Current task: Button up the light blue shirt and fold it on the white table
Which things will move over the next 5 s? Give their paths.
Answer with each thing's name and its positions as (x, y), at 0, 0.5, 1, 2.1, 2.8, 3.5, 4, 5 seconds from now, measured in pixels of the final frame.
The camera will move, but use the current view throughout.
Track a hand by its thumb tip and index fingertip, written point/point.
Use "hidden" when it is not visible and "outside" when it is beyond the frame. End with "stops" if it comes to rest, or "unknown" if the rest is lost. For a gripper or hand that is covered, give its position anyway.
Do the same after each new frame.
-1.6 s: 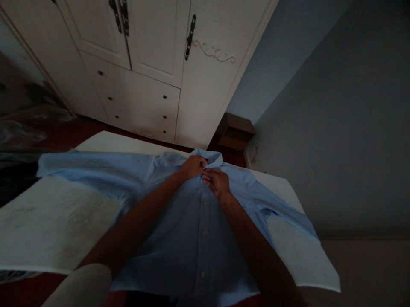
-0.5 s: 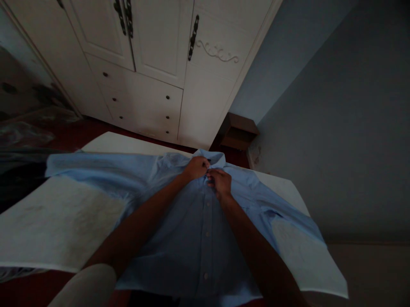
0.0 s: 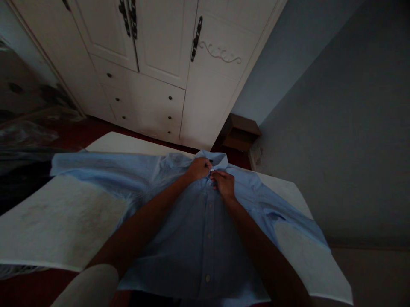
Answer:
left hand: (207, 168)/(212, 170) (208, 168)/(212, 170) (208, 169)/(212, 171) (211, 167)/(210, 172) (210, 167)/(210, 172) (211, 171)/(211, 173) (209, 173)/(210, 173) (201, 156)/(198, 153)
right hand: (213, 172)/(210, 173) (214, 173)/(211, 174) (212, 171)/(214, 174) (213, 175)/(211, 173) (213, 172)/(213, 173) (213, 174)/(213, 176) (212, 174)/(213, 177) (235, 167)/(233, 167)

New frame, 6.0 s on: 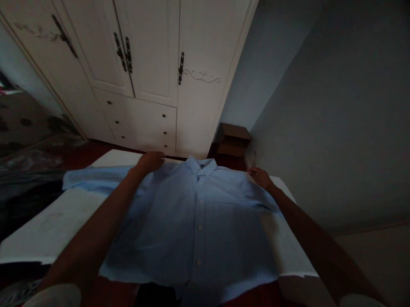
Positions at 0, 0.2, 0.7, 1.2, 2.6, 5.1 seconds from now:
left hand: (165, 160)/(166, 160) (165, 164)/(165, 164) (161, 155)/(159, 156) (178, 163)/(177, 156) (177, 165)/(178, 166) (134, 155)/(129, 161)

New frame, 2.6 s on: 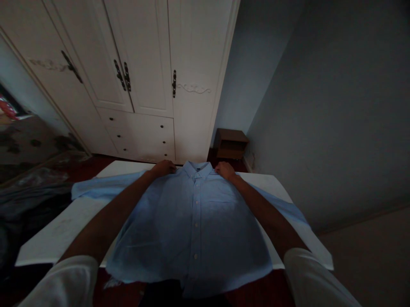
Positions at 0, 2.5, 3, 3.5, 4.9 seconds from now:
light blue button-up shirt: (197, 210) (196, 212) (196, 213) (192, 209) (188, 211)
left hand: (174, 171)/(176, 172) (134, 164)/(130, 170) (104, 177)/(100, 181) unknown
right hand: (216, 170)/(216, 173) (242, 173)/(243, 175) (274, 194)/(277, 194) (279, 203)/(279, 199) (295, 204)/(290, 200)

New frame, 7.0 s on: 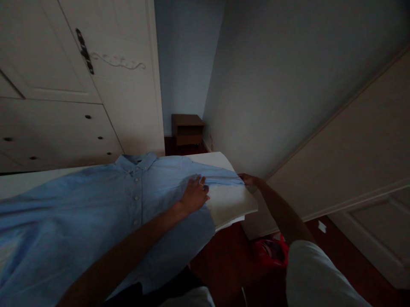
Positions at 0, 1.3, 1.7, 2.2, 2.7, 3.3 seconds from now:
light blue button-up shirt: (135, 211) (135, 212) (136, 215) (140, 220) stops
left hand: (209, 197)/(210, 188) (222, 187)/(223, 189) (209, 191)/(209, 182) (104, 210)/(96, 201) (84, 231)/(73, 219) (2, 226)/(11, 211)
right hand: (236, 185)/(231, 182) (240, 165)/(238, 167) (219, 160)/(217, 158) (185, 174)/(182, 165) (185, 171)/(184, 164) (176, 193)/(180, 180)

